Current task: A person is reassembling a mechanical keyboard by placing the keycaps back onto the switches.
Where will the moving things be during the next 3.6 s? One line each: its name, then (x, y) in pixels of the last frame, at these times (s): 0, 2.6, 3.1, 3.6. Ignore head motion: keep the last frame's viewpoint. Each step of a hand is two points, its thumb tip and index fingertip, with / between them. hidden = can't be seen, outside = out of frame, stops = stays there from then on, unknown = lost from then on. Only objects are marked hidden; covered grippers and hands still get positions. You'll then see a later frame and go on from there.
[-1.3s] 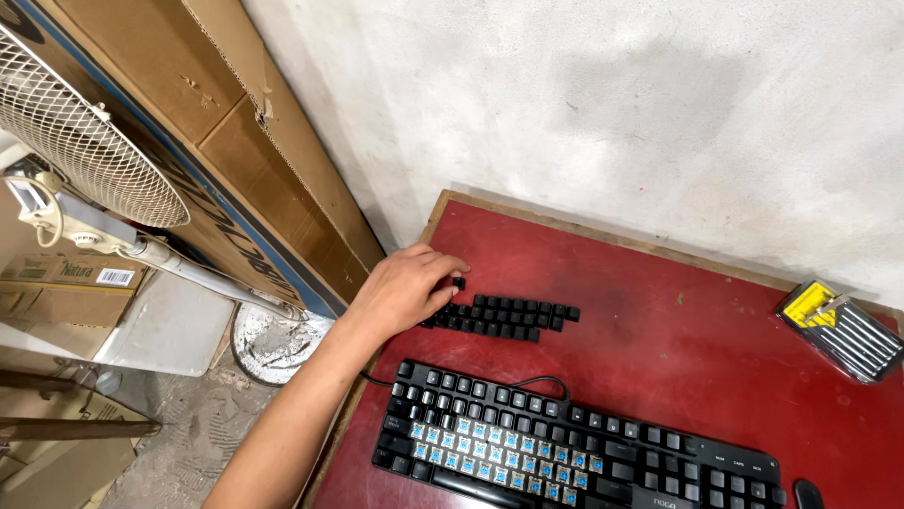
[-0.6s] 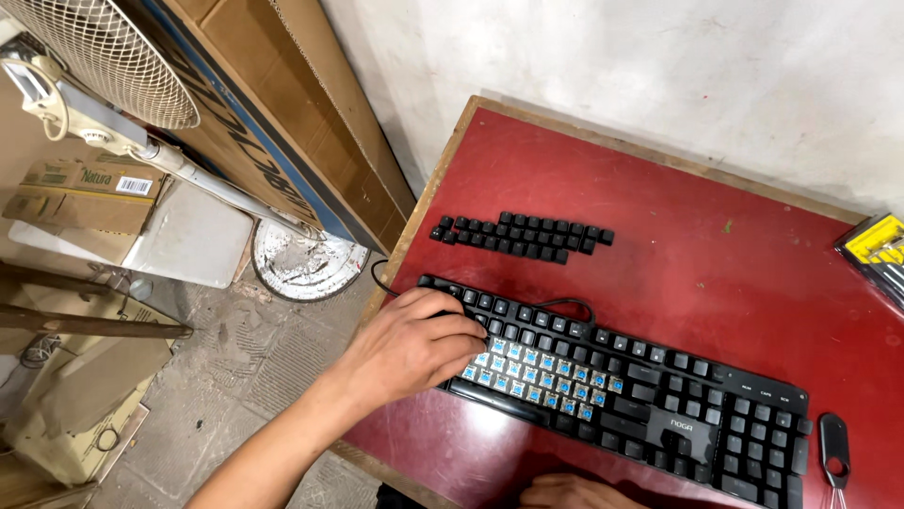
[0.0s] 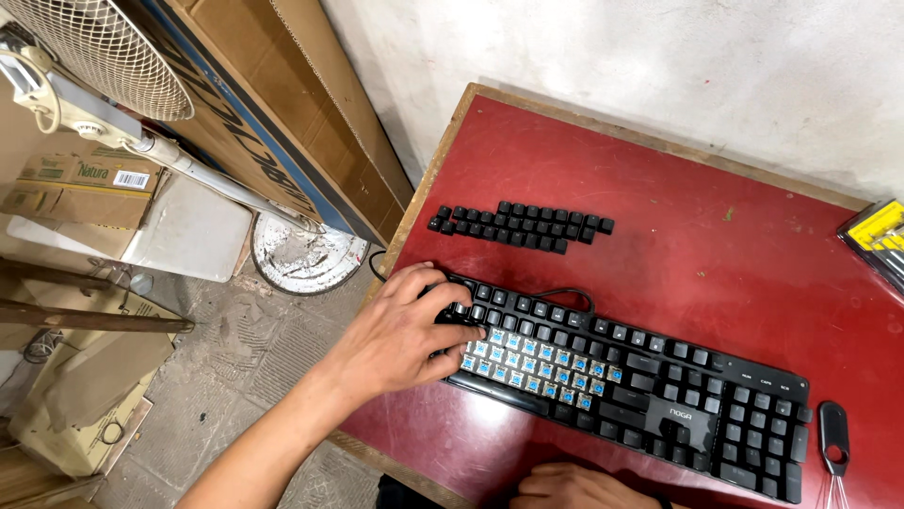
black keycap: (504, 208) (490, 307) (501, 330) hidden
left hand: (464, 344)/(479, 335) (492, 304)/(487, 300) (499, 343)/(495, 338) (492, 354)/(495, 332)

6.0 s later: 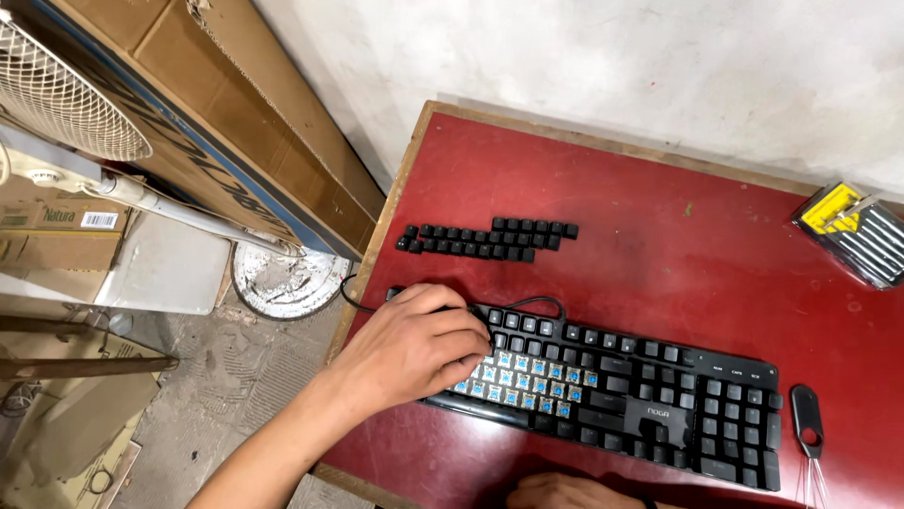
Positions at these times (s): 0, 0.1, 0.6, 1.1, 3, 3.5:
black keycap: (499, 223) (499, 223) (499, 223) (499, 223) (508, 261) (506, 356)
left hand: (485, 357)/(484, 351) (489, 364)/(485, 363) (462, 357)/(487, 360) (463, 364)/(482, 359) (497, 271)/(504, 250) (510, 364)/(505, 359)

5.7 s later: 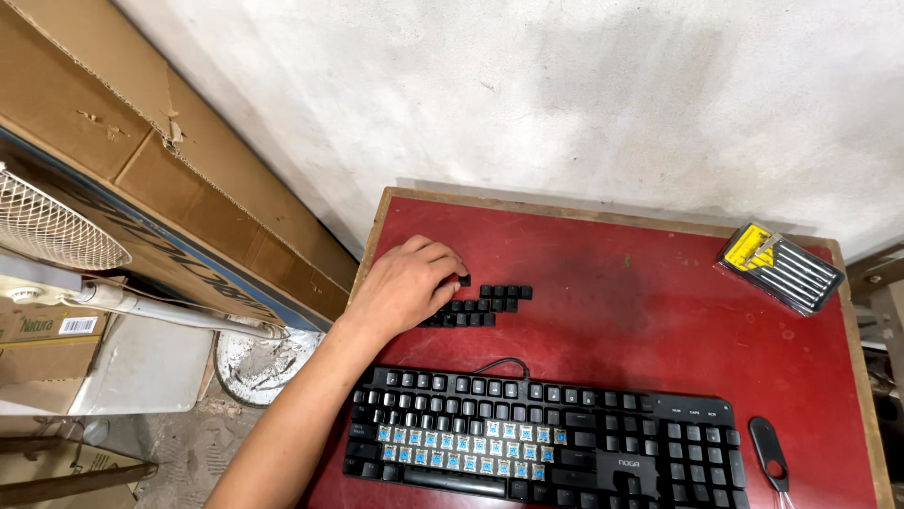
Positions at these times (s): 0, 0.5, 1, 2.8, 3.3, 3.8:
black keycap: (465, 280) (462, 319) (495, 425) (493, 429) (493, 429) hidden
black keycap: (486, 291) (486, 291) (486, 291) (480, 280) (481, 287) (508, 415)
left hand: (453, 284)/(458, 278) (472, 326)/(469, 318) (492, 431)/(483, 436) (464, 282)/(470, 279) (474, 296)/(473, 282) (503, 406)/(504, 408)

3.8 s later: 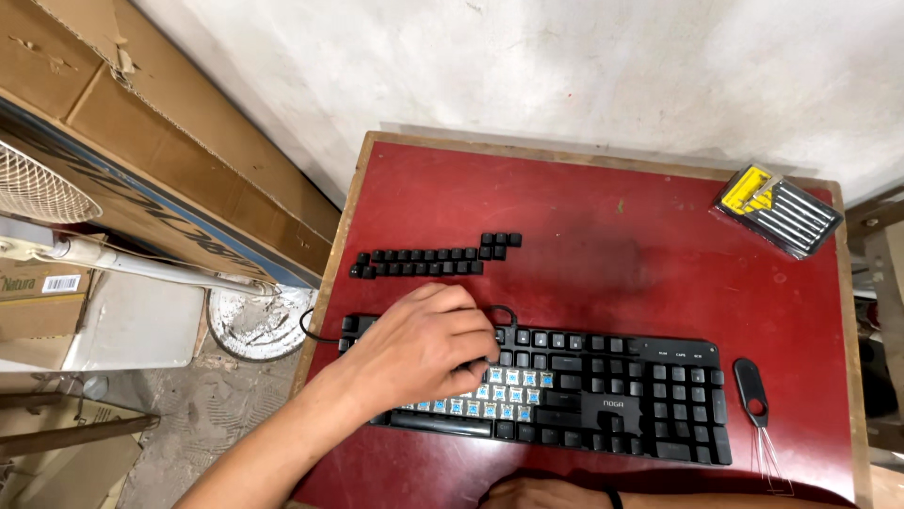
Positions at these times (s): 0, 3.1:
black keycap: (487, 239) (511, 372)
left hand: (486, 356)/(486, 359) (520, 369)/(507, 366)

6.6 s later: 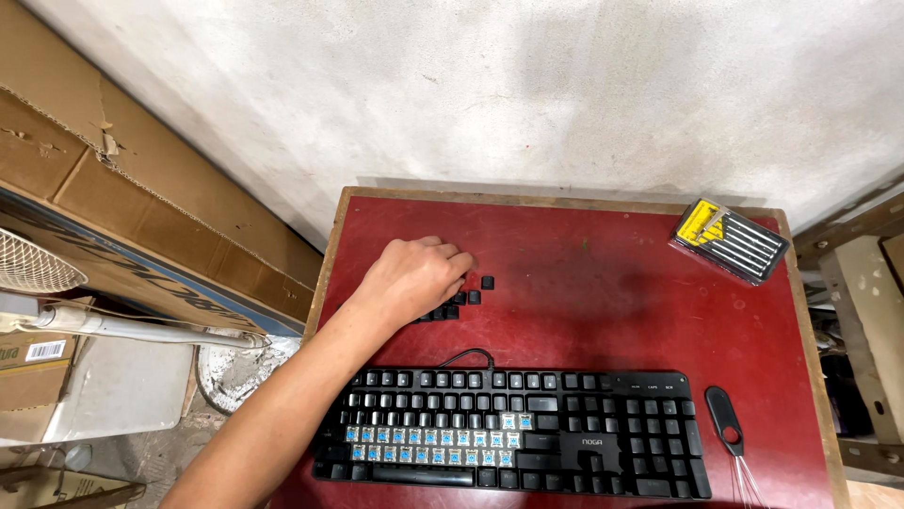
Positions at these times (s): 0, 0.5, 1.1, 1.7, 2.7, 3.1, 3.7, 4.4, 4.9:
black keycap: (468, 274) (458, 269) (509, 417) (509, 416) (511, 419) (511, 419) (511, 419) hidden hidden
black keycap: (487, 283) (487, 283) (487, 283) (487, 283) (487, 283) (489, 282) (533, 376) (528, 412) hidden
left hand: (456, 280)/(463, 265) (452, 281)/(451, 268) (518, 420)/(504, 419) (518, 424)/(495, 423) (489, 344)/(489, 330) (488, 294)/(488, 273) (538, 373)/(531, 367) (533, 420)/(516, 423) (514, 435)/(525, 419)

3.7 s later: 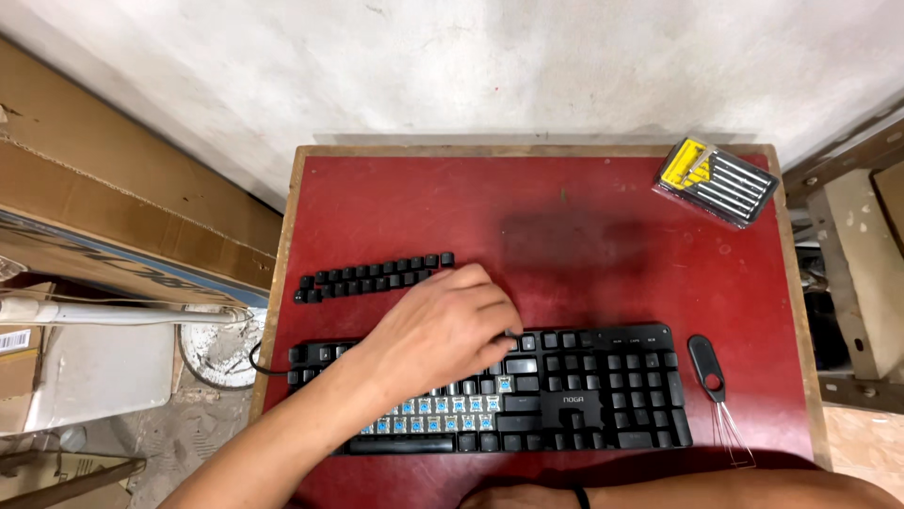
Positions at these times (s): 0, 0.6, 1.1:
black keycap: (508, 341) (505, 379) hidden
left hand: (514, 336)/(506, 331) (510, 385)/(493, 390) (492, 402)/(502, 384)

